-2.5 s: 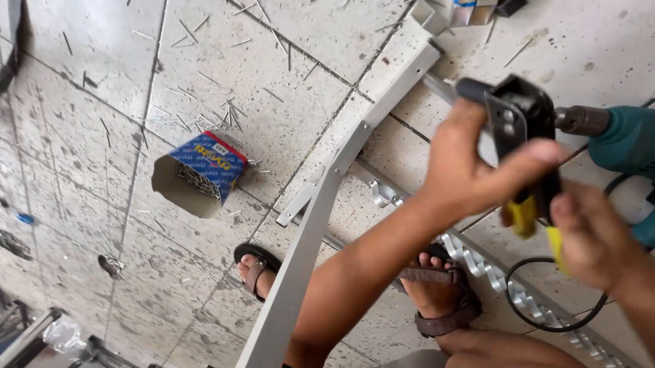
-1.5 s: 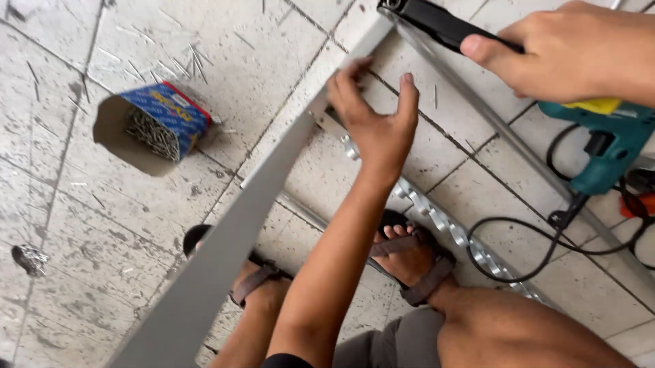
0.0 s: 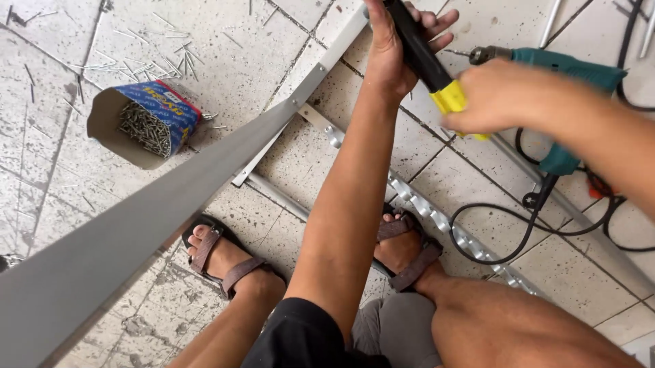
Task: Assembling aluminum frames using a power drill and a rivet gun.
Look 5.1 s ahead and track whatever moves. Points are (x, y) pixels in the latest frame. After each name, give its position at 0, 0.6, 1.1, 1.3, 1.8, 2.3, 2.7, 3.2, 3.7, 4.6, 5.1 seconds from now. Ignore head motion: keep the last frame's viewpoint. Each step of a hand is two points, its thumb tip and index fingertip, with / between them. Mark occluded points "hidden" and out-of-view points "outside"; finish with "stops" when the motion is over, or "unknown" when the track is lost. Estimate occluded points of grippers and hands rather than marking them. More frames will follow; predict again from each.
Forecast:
black rivet gun with yellow grips: (425, 59) (421, 62) (415, 51) (403, 41) (412, 45) outside (403, 54) (415, 122) (427, 329) (383, 323) (383, 323)
wavy aluminum strip: (440, 220) (440, 220) (440, 220) (440, 220) (440, 220) (440, 220) (440, 220) (440, 220) (440, 220) (440, 220) (431, 201)
left hand: (369, 4)/(418, 19) (363, 12)/(412, 21) (358, 4)/(402, 13) (347, 1)/(402, 13) outside/(407, 10) unknown
right hand: (437, 119)/(458, 119) (438, 122)/(461, 115) (430, 112)/(448, 98) (431, 109)/(451, 99) (417, 110)/(446, 98) (483, 55)/(491, 52) (388, 73)/(403, 78) (377, 176)/(435, 174) (343, 313)/(358, 330) (400, 247)/(412, 231) (399, 182)/(413, 175)

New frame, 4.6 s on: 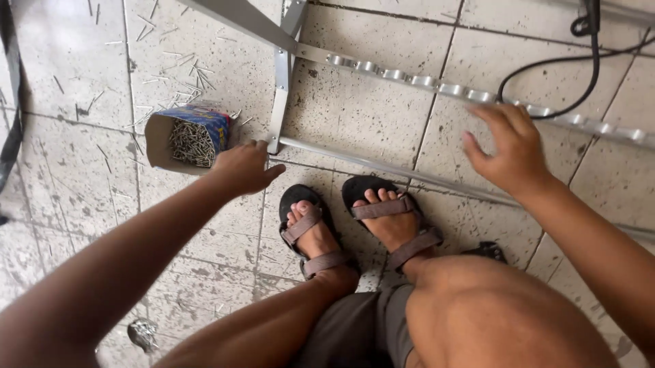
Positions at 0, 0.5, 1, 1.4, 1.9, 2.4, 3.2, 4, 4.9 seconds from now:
wavy aluminum strip: (481, 97) (477, 90) (493, 94) (469, 86) (416, 90) (437, 93) (464, 99) stops
small aluminum spacer piece: hidden hidden hidden hidden hidden outside (322, 57) (316, 58) (314, 56)
left hand: (285, 166)/(263, 150) (294, 133)/(279, 150) (312, 98)/(266, 78) (329, 63)/(299, 67) (330, 64)/(301, 77) (328, 75)/(296, 76) (320, 76)/(292, 69) (317, 85)/(290, 69) (317, 81)/(290, 68)
right hand: (464, 138)/(468, 112) (432, 83)/(442, 68) (444, 94)/(443, 75) (431, 92)/(430, 69) outside outside (319, 64)/(313, 40) (317, 74)/(312, 42) (317, 74)/(312, 42)

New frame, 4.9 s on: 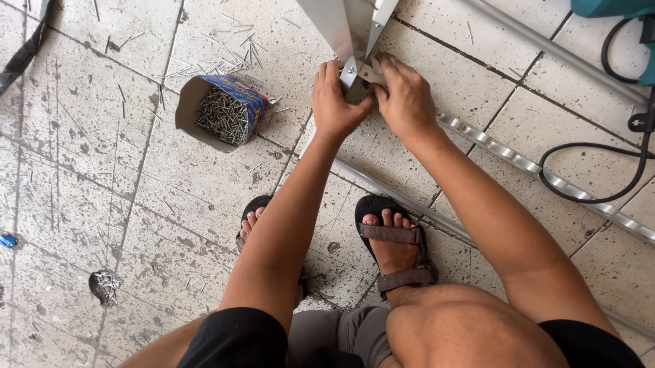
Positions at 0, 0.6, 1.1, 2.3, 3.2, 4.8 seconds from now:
teal power drill: (619, 8) (619, 8) (619, 8) (619, 8) (619, 8) outside
wavy aluminum strip: (510, 156) (512, 157) (526, 165) (512, 157) (511, 156) (522, 165)
right hand: (373, 86)/(381, 54) (375, 82)/(377, 57) (380, 82)/(382, 65) (377, 85)/(383, 68) (371, 84)/(375, 65) outside/(645, 35)

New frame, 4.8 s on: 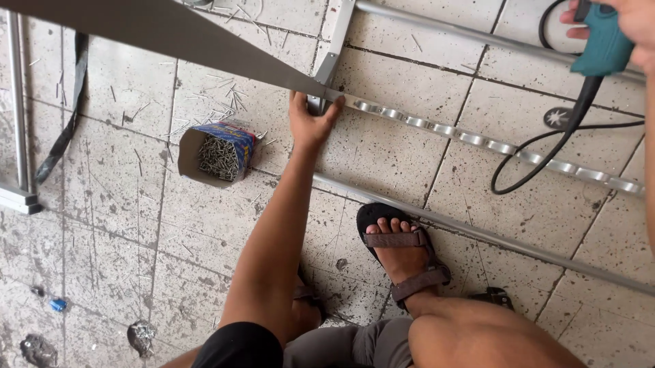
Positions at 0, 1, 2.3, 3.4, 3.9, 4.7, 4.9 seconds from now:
teal power drill: (606, 39) (438, 141) (414, 135) (409, 132) (409, 120) (410, 126) (410, 128)
wavy aluminum strip: (496, 146) (495, 143) (478, 137) (479, 138) (494, 142) (482, 137) (481, 138)
left hand: (342, 104)/(321, 94) (343, 91)/(330, 92) stops
right hand: outside/(579, 8) (433, 179)/(451, 152) (414, 174)/(435, 142) (412, 175)/(435, 137) (414, 162)/(436, 117) (410, 171)/(437, 129) (409, 171)/(437, 133)

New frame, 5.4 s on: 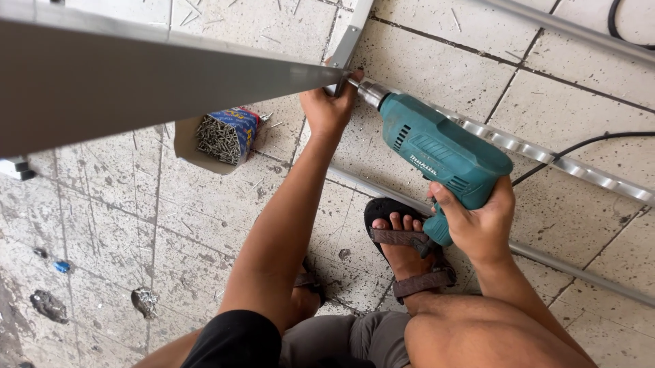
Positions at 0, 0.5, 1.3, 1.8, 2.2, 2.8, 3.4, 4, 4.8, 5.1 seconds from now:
teal power drill: (445, 148) (443, 138) (435, 149) (474, 174) (464, 182) (441, 172) (431, 177) (248, 262) (92, 219) (101, 195)
wavy aluminum strip: (522, 147) (528, 150) (534, 155) (567, 172) (595, 186) (585, 184) (602, 193) (517, 165) (500, 175) (507, 178)
left hand: (360, 75)/(355, 78) (364, 75)/(352, 76) (352, 79)/(343, 78) (356, 78)/(345, 82) (359, 77)/(346, 82) (360, 78)/(348, 80) (361, 79)/(348, 75) (364, 82)/(344, 56) stops
right hand: (434, 187)/(460, 162) (435, 178)/(477, 137) (430, 179)/(463, 142) (460, 202)/(496, 158) (471, 202)/(501, 151) (457, 190)/(482, 143) (457, 188)/(476, 133) (459, 173)/(472, 101) (456, 169)/(446, 93) (460, 164)/(443, 92)

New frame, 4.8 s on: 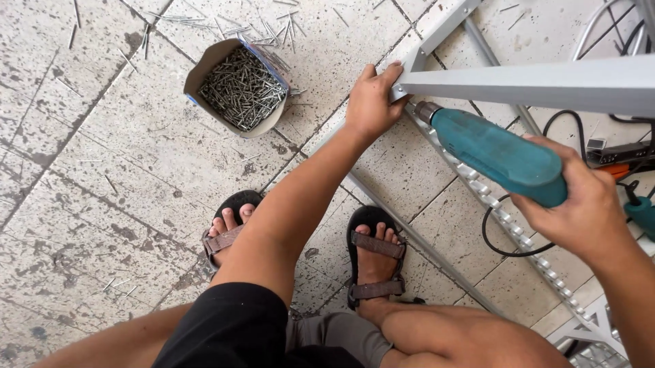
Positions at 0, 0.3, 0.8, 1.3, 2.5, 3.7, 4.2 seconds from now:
teal power drill: (497, 155) (494, 130) (524, 184) outside (651, 155) (651, 155) hidden
wavy aluminum strip: (496, 210) (502, 213) (497, 204) (505, 211) (429, 123) stops
left hand: (406, 100)/(404, 69) (407, 100)/(405, 69) (407, 99)/(404, 67) (413, 97)/(409, 71) (246, 95)/(246, 98) (429, 132)/(413, 138) (415, 77)/(404, 83)
right hand: (513, 198)/(532, 141) (515, 196)/(528, 139) (509, 199)/(516, 146) (622, 152)/(642, 142) (359, 219)/(365, 213) unknown

